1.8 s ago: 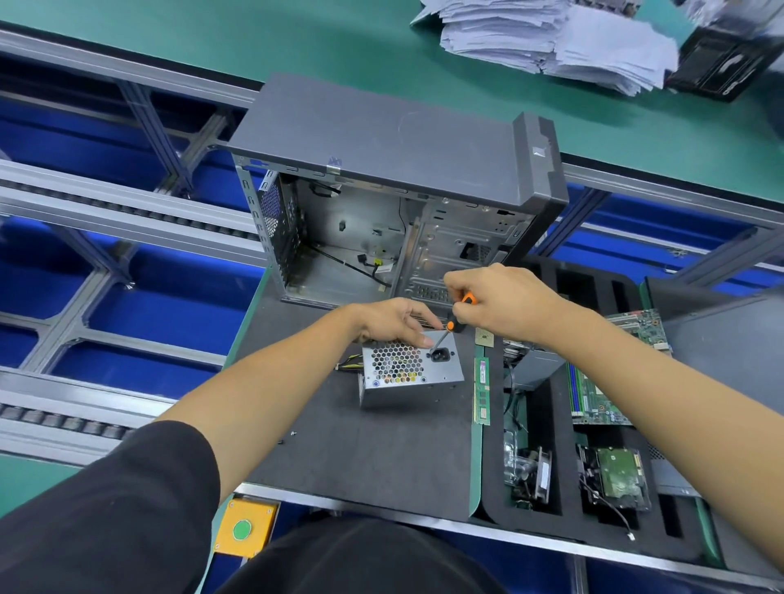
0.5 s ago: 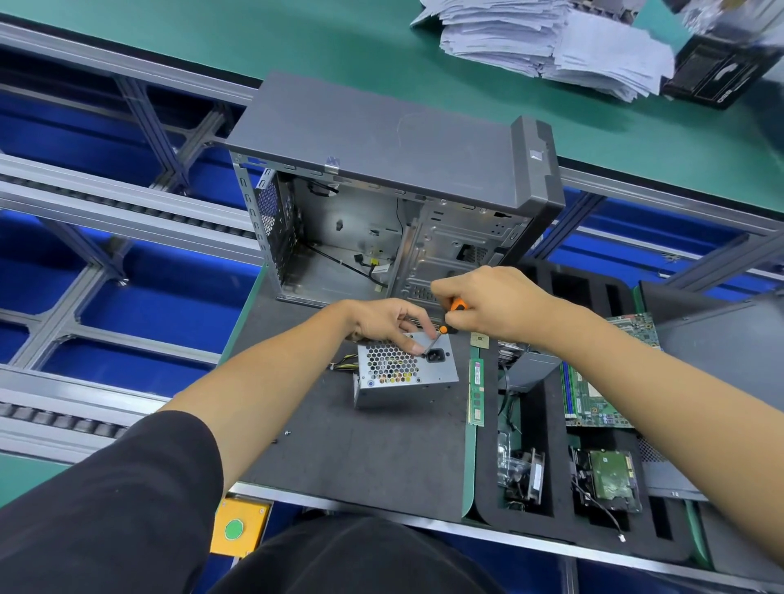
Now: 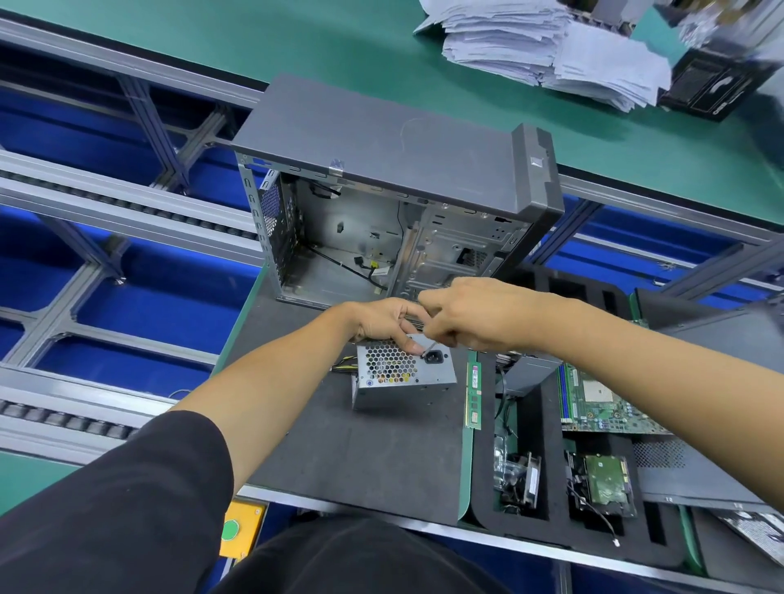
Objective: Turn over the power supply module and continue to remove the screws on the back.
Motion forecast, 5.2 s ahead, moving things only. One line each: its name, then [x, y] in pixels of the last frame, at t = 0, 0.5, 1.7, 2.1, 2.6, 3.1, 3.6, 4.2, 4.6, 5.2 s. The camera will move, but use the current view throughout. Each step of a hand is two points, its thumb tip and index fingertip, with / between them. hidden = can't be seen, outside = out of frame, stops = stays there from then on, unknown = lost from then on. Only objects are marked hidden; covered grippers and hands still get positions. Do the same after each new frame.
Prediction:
orange and black screwdriver: [434, 343] [442, 330] [445, 327] [474, 320] [573, 373] [574, 423] [567, 437] [566, 436] [575, 425] [541, 326]
left hand: [417, 358]/[435, 340] [418, 357]/[430, 334] [426, 366]/[425, 358] [429, 340]/[428, 334] [517, 411]/[515, 403] [499, 431]/[499, 431] [496, 443]/[495, 446] [490, 454]/[490, 452] [499, 444]/[501, 446] [460, 347]/[457, 341]
right hand: [457, 333]/[451, 340] [448, 321]/[434, 312] [476, 314]/[456, 324] [509, 310]/[485, 313] [604, 375]/[590, 368] [591, 424]/[581, 417] [585, 443]/[577, 433] [581, 445]/[576, 434] [594, 427]/[585, 420] [564, 323]/[567, 316]

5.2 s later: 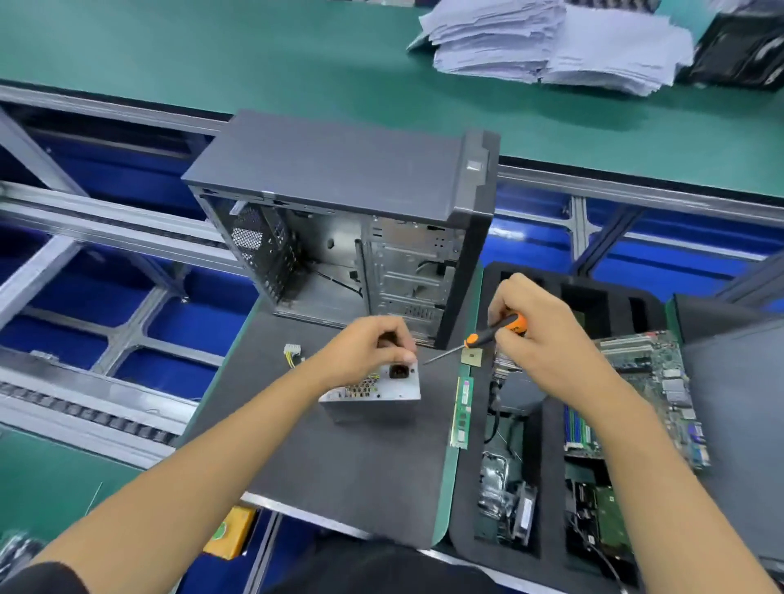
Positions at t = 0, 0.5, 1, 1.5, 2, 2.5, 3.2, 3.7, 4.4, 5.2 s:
orange and black screwdriver: [474, 339] [411, 317] [407, 321] [397, 323] [399, 332] [393, 340] [385, 342] [382, 342] [384, 340] [373, 335]
left hand: [414, 361]/[409, 354] [380, 352]/[376, 345] [384, 359]/[380, 351] [386, 356]/[383, 336] [383, 367]/[389, 345] [391, 372]/[391, 347] [383, 348]/[388, 333] [395, 343]/[381, 344] [402, 348]/[382, 354] [407, 348]/[399, 347]
right hand: [505, 336]/[496, 328] [439, 309]/[428, 305] [433, 310]/[423, 307] [417, 313]/[411, 312] [417, 320]/[412, 319] [409, 328]/[401, 326] [389, 328]/[380, 328] [384, 335]/[380, 332] [392, 332]/[378, 324] [382, 325]/[358, 317]

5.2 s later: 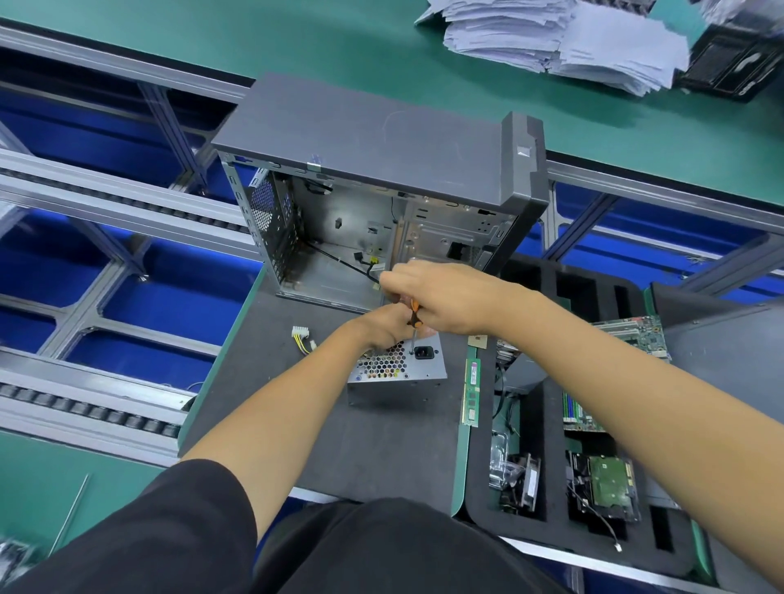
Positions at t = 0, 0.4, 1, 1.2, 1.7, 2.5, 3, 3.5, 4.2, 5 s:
left hand: [430, 330]/[417, 329] [434, 329]/[418, 330] [427, 330]/[412, 331] [429, 328]/[410, 335] [432, 329]/[413, 335] [438, 330]/[417, 327] [428, 333]/[410, 333] [434, 329]/[417, 331] [429, 342]/[427, 327] [400, 361]/[422, 328]
right hand: [423, 307]/[401, 299] [415, 303]/[402, 292] [420, 311]/[396, 298] [422, 309]/[398, 300] [420, 310]/[409, 303] [419, 304]/[413, 294] [424, 317]/[405, 304] [417, 305]/[403, 298] [420, 304]/[412, 293] [419, 305]/[423, 300]

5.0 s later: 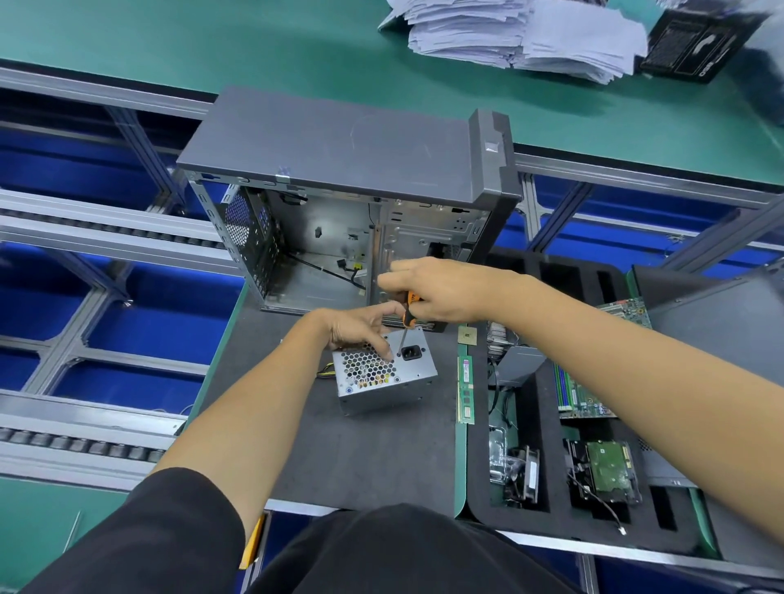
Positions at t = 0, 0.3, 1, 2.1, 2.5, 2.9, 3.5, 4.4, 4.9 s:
orange and black screwdriver: [407, 320] [404, 327] [398, 325] [406, 321] [405, 326] [408, 321] [405, 325] [421, 316] [481, 311]
left hand: [389, 366]/[409, 331] [389, 368]/[409, 339] [393, 365]/[403, 345] [398, 362]/[404, 344] [397, 359]/[404, 342] [396, 361]/[403, 343] [395, 361]/[401, 341] [404, 359]/[406, 350] [431, 333]/[422, 332]
right hand: [401, 309]/[405, 303] [403, 309]/[397, 300] [392, 312]/[392, 304] [399, 315]/[388, 299] [408, 322]/[384, 309] [412, 324]/[383, 302] [393, 310]/[384, 289] [416, 296]/[420, 290] [479, 305]/[484, 300]

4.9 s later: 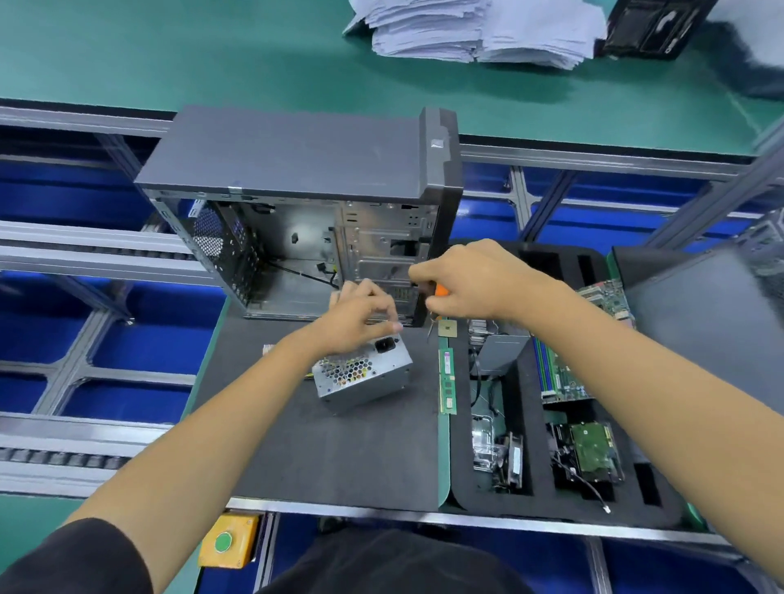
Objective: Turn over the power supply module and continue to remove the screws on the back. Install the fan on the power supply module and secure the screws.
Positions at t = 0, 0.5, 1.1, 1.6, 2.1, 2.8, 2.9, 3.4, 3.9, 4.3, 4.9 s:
orange and black screwdriver: [437, 303] [537, 334] [455, 352] [399, 365] [443, 418] [441, 429] [442, 428] [443, 421] [443, 421] [443, 428] [487, 414]
silver power supply module: [363, 371] [363, 371] [363, 363] [344, 367] [344, 391] stops
left hand: [400, 327]/[392, 327] [490, 421]/[493, 394] [290, 376]/[286, 377] [326, 403]/[320, 397] [267, 415]/[264, 409] [394, 352]/[403, 347] [393, 355]/[402, 351] [416, 352]/[414, 347] [243, 388]/[237, 393] [255, 420]/[256, 417] [347, 398]/[349, 398]
right hand: [434, 297]/[440, 291] [532, 323]/[538, 322] [379, 332]/[377, 326] [396, 377]/[385, 368] [388, 426]/[379, 413] [385, 429]/[383, 413] [385, 428]/[381, 413] [386, 424]/[379, 410] [385, 425]/[379, 407] [391, 427]/[378, 410] [488, 415]/[482, 412]

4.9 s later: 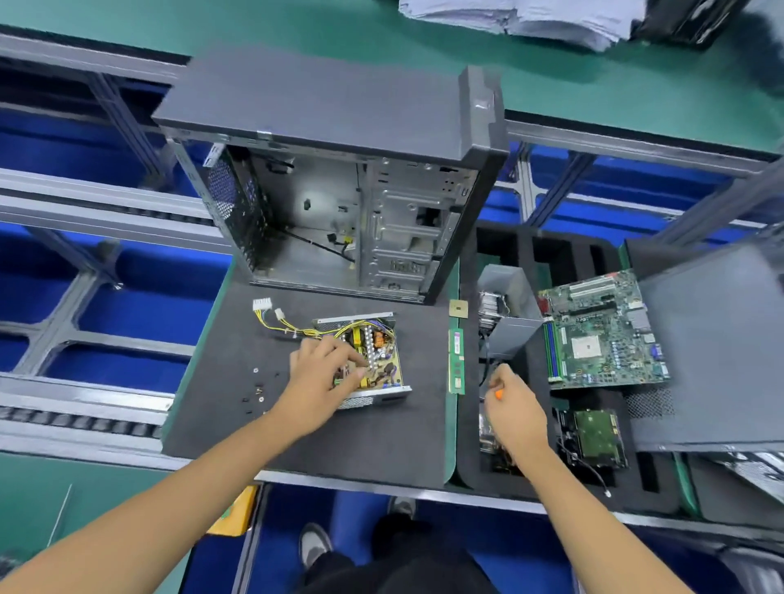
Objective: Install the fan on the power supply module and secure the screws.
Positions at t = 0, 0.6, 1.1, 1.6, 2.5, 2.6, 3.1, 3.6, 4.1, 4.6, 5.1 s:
orange and black screwdriver: [499, 394] [538, 394] [534, 387] [563, 405] [617, 439] [619, 438] [603, 362] [478, 345] [447, 354] [439, 340] [440, 349]
silver power supply module: [360, 360] [357, 357] [362, 349] stops
small black cooling fan: [566, 435] hidden hidden [565, 433] [568, 420] [570, 416] [552, 337] [359, 316] [334, 333] [338, 347] [340, 347]
left hand: [362, 369]/[363, 370] [377, 412]/[388, 387] [378, 403]/[391, 373] [420, 390]/[427, 371] [538, 445]/[527, 402] [549, 444]/[538, 398] [573, 369]/[540, 317] [373, 324]/[362, 286] [349, 337]/[348, 330] [328, 343]/[351, 341] [334, 336]/[342, 346]
right hand: [499, 396]/[494, 393] [524, 392]/[537, 391] [526, 383]/[529, 393] [553, 404]/[553, 406] [577, 403]/[562, 397] [580, 403]/[565, 394] [561, 325]/[539, 322] [449, 321]/[445, 308] [406, 318]/[411, 321] [418, 315]/[411, 323] [421, 326]/[413, 323]

